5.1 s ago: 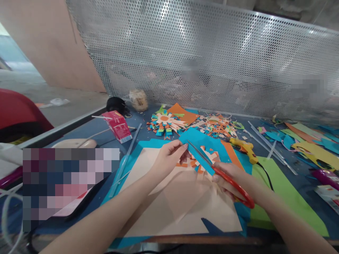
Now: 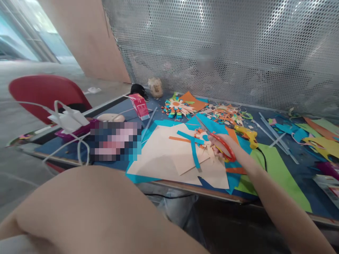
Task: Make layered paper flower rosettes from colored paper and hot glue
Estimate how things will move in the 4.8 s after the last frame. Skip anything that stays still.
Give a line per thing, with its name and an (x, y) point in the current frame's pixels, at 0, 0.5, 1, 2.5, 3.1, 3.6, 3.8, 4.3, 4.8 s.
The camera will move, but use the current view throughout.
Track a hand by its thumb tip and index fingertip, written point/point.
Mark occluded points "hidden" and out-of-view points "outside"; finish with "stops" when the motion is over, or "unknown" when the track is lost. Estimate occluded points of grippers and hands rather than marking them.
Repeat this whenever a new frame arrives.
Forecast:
red and yellow handled scissors: (215, 138) (225, 134) (221, 135) (230, 134) stops
paper rosette with blue center: (207, 140) (207, 140) (207, 140) (207, 140) (207, 140) (203, 139) (202, 143) (205, 149) (208, 140)
blue paper strip: (190, 138) (193, 137) (197, 145) (191, 125) stops
right hand: (210, 136)/(212, 144) (221, 133)/(229, 136) (220, 137)/(228, 137) (224, 125)/(223, 124) (217, 130)/(217, 121) (206, 138)/(205, 131) (203, 138)/(201, 132) (202, 144)/(200, 134) (212, 130)/(213, 126)

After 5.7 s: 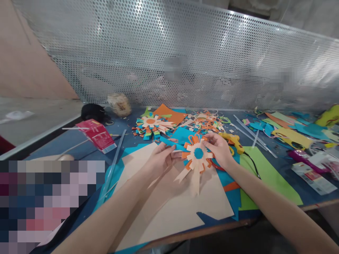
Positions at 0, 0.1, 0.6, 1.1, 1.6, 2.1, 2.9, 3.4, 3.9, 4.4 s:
red and yellow handled scissors: (222, 154) (222, 154) (222, 154) (222, 154) (222, 154) (222, 154) (222, 154) (222, 154) (222, 154) (216, 158)
paper rosette with blue center: (199, 153) (199, 153) (196, 155) (198, 160) (201, 162) (201, 163) (200, 161) (200, 161) (194, 160) (194, 160)
blue paper strip: (172, 144) (172, 144) (171, 145) (175, 148) (181, 152) (183, 151) (186, 150) (188, 150) (167, 139) (167, 133)
left hand: (180, 145)/(177, 143) (179, 145)/(177, 143) (189, 154)/(183, 143) (195, 158)/(186, 149) (194, 157)/(185, 142) (180, 157)/(174, 152) (186, 151)/(187, 150) (187, 151)/(186, 150) (170, 140)/(168, 139) (168, 139)/(165, 136)
right hand: (203, 142)/(205, 137) (203, 141)/(205, 137) (201, 144)/(203, 142) (196, 160)/(195, 138) (199, 161)/(192, 143) (199, 163)/(193, 144) (198, 158)/(195, 144) (198, 158)/(195, 144) (215, 135)/(213, 130) (220, 156)/(216, 149)

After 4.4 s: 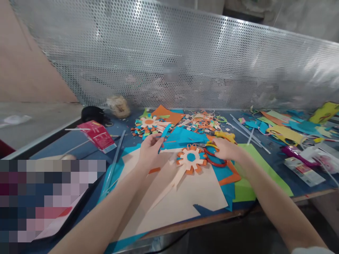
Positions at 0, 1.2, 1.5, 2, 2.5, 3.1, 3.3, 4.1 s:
red and yellow handled scissors: (211, 154) (215, 146) (217, 132) (200, 147) (202, 141) (199, 143) (199, 144) (199, 148)
blue paper strip: (165, 133) (174, 134) (168, 125) (173, 129) (183, 148) (184, 153) (184, 153) (187, 153)
left hand: (166, 138)/(163, 135) (182, 136)/(178, 134) (165, 131)/(159, 130) (166, 135)/(163, 134) (184, 148)/(180, 147) (184, 149)/(184, 148) (185, 151)/(185, 149) (186, 154)/(184, 149)
right hand: (216, 154)/(212, 147) (220, 148)/(212, 141) (213, 135)/(216, 127) (197, 149)/(201, 141) (198, 148)/(205, 139) (200, 147)/(205, 137) unknown

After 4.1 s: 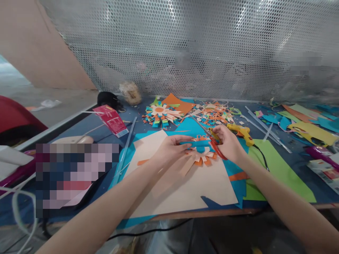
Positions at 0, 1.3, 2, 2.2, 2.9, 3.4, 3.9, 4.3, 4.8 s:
red and yellow handled scissors: (213, 140) (210, 146) stops
blue paper strip: (197, 144) (185, 127) (185, 131) stops
left hand: (196, 145)/(194, 140) (177, 128)/(174, 122) (184, 132)/(179, 128) (184, 132)/(178, 128) (185, 132)/(179, 132) stops
right hand: (209, 144)/(212, 133) (205, 149)/(211, 145) stops

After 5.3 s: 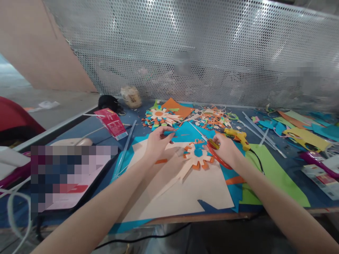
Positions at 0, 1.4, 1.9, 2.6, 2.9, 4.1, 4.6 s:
red and yellow handled scissors: (211, 144) (189, 128) stops
yellow hot glue gun: (238, 137) (238, 137) (238, 137) (238, 137) (231, 131) (231, 119) (215, 128)
blue paper strip: (174, 132) hidden hidden (198, 136) (193, 138) (184, 126) (185, 128)
right hand: (205, 146)/(214, 145) (209, 145)/(206, 141) (219, 136)/(218, 140) (203, 142)/(202, 143) (223, 129)/(227, 129) (228, 125)/(250, 107) (213, 135)/(227, 113)

